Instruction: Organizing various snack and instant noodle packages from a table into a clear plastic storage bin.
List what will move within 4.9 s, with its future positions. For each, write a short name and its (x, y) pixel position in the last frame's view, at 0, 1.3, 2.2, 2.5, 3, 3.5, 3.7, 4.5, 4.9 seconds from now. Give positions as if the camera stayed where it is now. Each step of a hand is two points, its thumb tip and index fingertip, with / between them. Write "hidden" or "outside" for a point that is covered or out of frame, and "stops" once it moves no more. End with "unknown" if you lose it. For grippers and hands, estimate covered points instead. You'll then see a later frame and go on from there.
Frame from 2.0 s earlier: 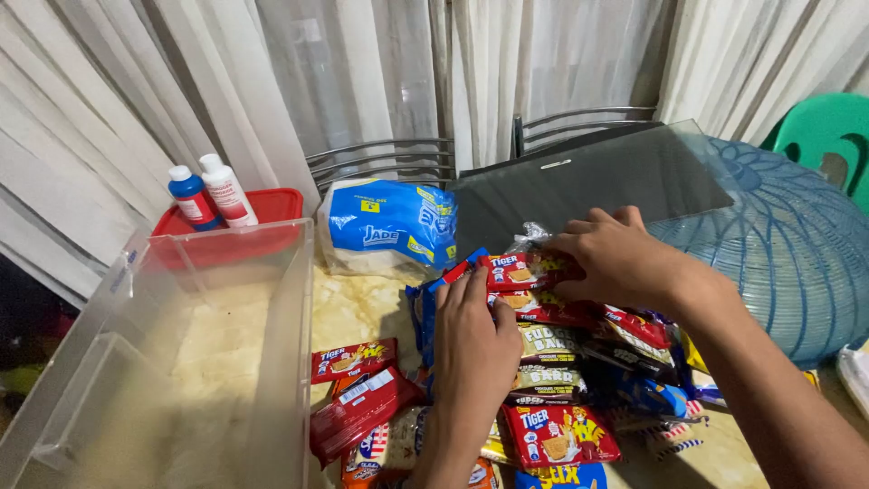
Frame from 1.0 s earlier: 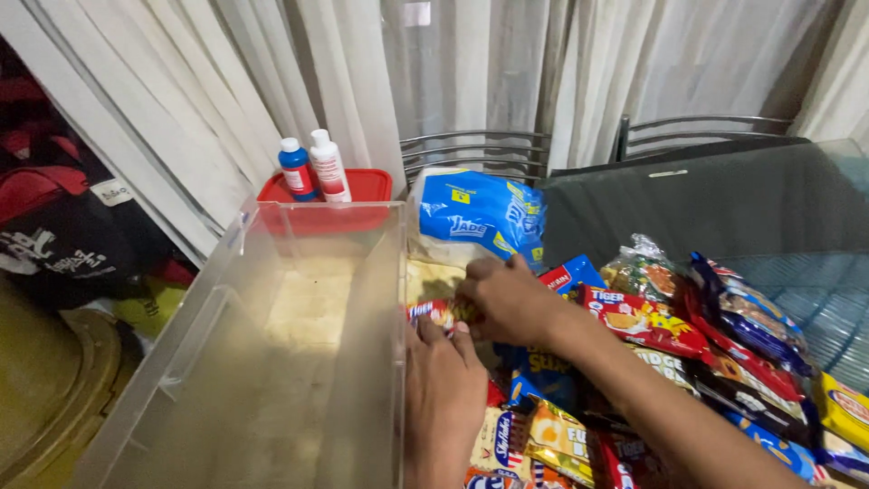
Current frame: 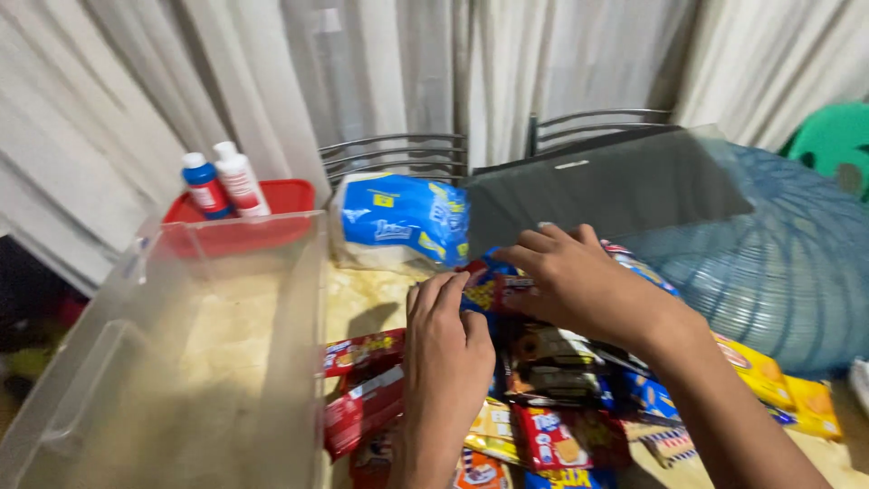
red Tiger biscuit pack: (523, 293) (420, 288) (331, 337) (343, 331) stops
brown Fudgee Barr pack: (550, 346) (550, 346) (550, 346) (548, 344) (543, 341) (510, 325) (445, 297) hidden hidden
left hand: (469, 309)/(466, 274) (412, 319)/(388, 293) (370, 339)/(349, 345) (406, 331)/(387, 303) (501, 367)/(495, 334) (475, 355)/(463, 320) (425, 321)/(408, 293) (371, 292)/(374, 298) (376, 288)/(377, 285)
right hand: (517, 304)/(494, 258) (459, 317)/(426, 262) (375, 353)/(359, 329) (423, 333)/(408, 297) (565, 387)/(544, 322) (536, 369)/(507, 299) (478, 329)/(449, 274) (378, 303)/(368, 284) (381, 291)/(365, 273)

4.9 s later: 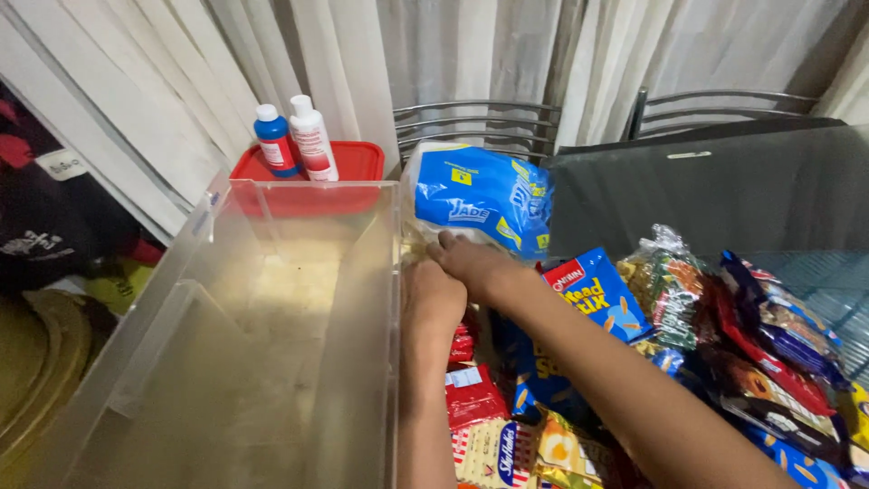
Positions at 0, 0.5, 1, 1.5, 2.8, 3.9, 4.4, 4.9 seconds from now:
blue Bread Stix pack: (593, 301) (593, 301) (579, 300) (519, 265) (429, 259) (431, 278) stops
green Pancit Canton noodle pack: (665, 284) (665, 284) (665, 284) (665, 284) (665, 284) (652, 293) (632, 279) (573, 291)
left hand: (447, 277)/(446, 273) (546, 272)/(555, 246) (544, 295)/(550, 269) (488, 254)/(488, 235) (458, 252)/(428, 256) (620, 315)/(619, 285) (597, 293)/(598, 266) (542, 274)/(532, 265)
right hand: (448, 280)/(432, 258) (585, 310)/(597, 238) (566, 362)/(608, 284) (536, 315)/(543, 246) (464, 289)/(442, 253) (673, 332)/(651, 236) (643, 301)/(634, 229) (596, 305)/(565, 249)

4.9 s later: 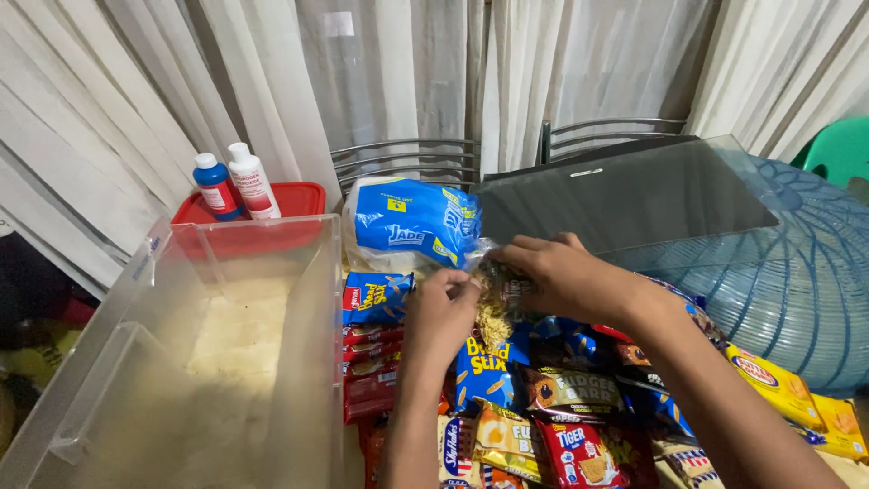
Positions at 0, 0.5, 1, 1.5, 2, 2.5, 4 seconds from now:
green Pancit Canton noodle pack: (497, 295) (508, 293) (504, 292) (497, 294) (508, 267) (507, 254) outside
left hand: (473, 283)/(466, 277) (472, 260)/(455, 243) (479, 265)/(480, 263) (469, 286)/(453, 275) (471, 269)/(467, 250) (482, 275)/(439, 237) outside/(129, 456)
right hand: (520, 305)/(489, 259) (502, 318)/(544, 238) (494, 321)/(535, 262) (511, 342)/(530, 253) (526, 303)/(541, 227) (540, 293)/(553, 192) (197, 477)/(191, 411)

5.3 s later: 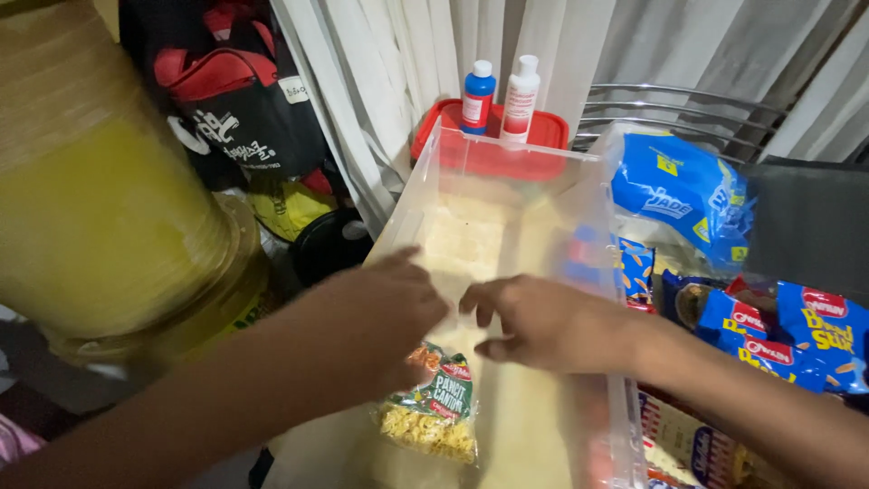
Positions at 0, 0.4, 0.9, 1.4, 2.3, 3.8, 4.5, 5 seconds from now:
clear plastic storage bin: (482, 323) (482, 323) (470, 326) (462, 325) (431, 318) (404, 273) stops
red Lucky Me chicken noodle pack: (706, 299) (706, 299) (706, 299) (706, 299) (706, 299) (706, 299) (706, 299) (745, 288)
SkyFlakes cracker pack: (682, 441) (682, 441) (682, 441) (682, 441) (682, 441) (643, 423) (634, 424) (634, 424)
left hand: (419, 386)/(431, 332) (347, 397)/(353, 325) (322, 422)/(329, 395) (299, 431)/(317, 390) (237, 373)/(252, 335) unknown
right hand: (485, 353)/(463, 313) (615, 349)/(594, 294) outside/(596, 452) outside/(591, 470) outside/(493, 482) outside/(781, 482) outside (835, 279)/(824, 250)

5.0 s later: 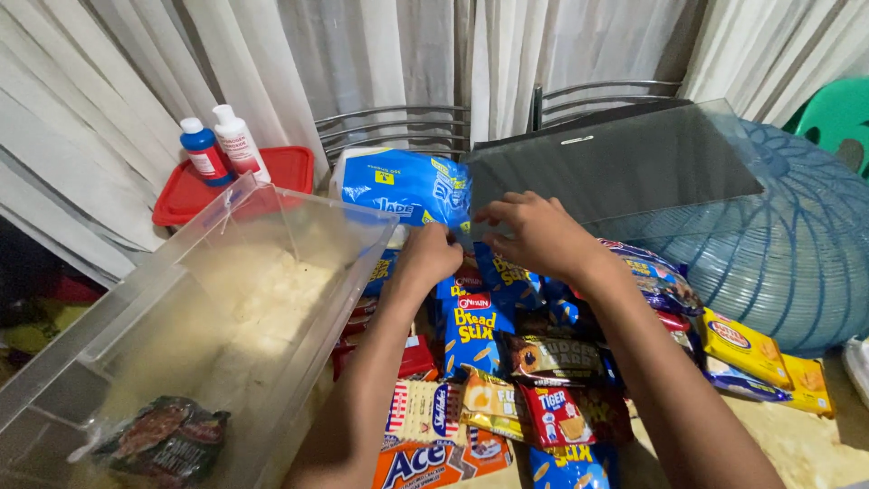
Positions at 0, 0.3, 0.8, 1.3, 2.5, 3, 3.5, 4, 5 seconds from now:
red Lucky Me chicken noodle pack: (468, 264) (465, 259) (463, 253) (475, 226) (484, 198) (442, 247) (234, 362) (146, 465) outside
left hand: (456, 246)/(449, 240) (451, 262)/(447, 258) (456, 263)/(454, 260) (462, 226)/(459, 224) (444, 195)/(414, 133) (395, 331)/(346, 210) outside/(24, 382) outside/(18, 433) outside
right hand: (488, 243)/(478, 223) (469, 248)/(467, 239) (471, 242)/(468, 238) (476, 209)/(477, 202) (524, 246)/(519, 157) (493, 329)/(457, 200) (232, 485)/(168, 340) outside/(100, 441) outside

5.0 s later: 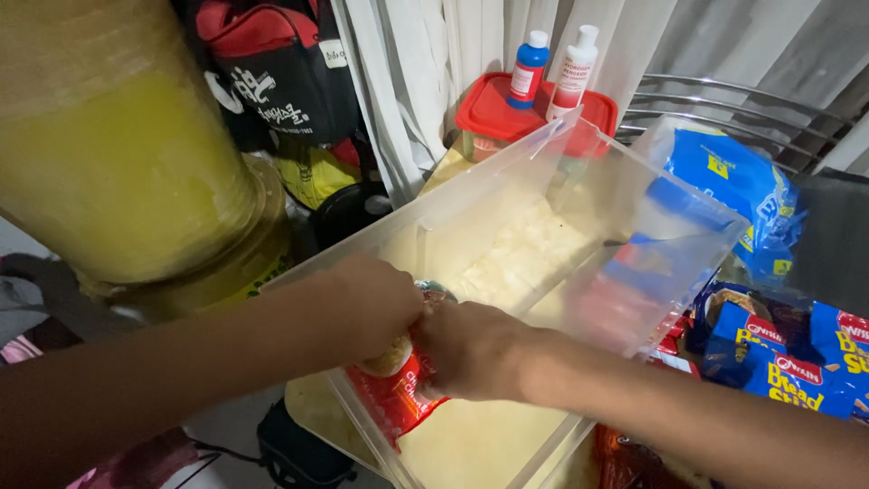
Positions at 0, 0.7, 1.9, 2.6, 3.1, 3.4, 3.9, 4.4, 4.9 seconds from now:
green Pancit Canton noodle pack: (432, 296) (432, 296) (446, 328) (477, 322) (508, 286) (532, 266) (555, 249) (560, 248) (565, 236)
red Lucky Me chicken noodle pack: (398, 376) (405, 353) stops
left hand: (378, 350)/(383, 329) (413, 296)/(446, 270) (455, 278)/(465, 271) (488, 268)/(498, 265) (533, 234)/(540, 232) (572, 207)/(575, 211) (585, 186)/(582, 188) (578, 211)/(581, 202) (436, 316)/(461, 302)
right hand: (420, 395)/(410, 345) (462, 338)/(464, 292) (491, 329)/(503, 330) (542, 300)/(542, 295) (579, 263)/(576, 259) (604, 245)/(598, 241) (623, 234)/(621, 236) (600, 245)/(605, 231) (498, 341)/(500, 298)

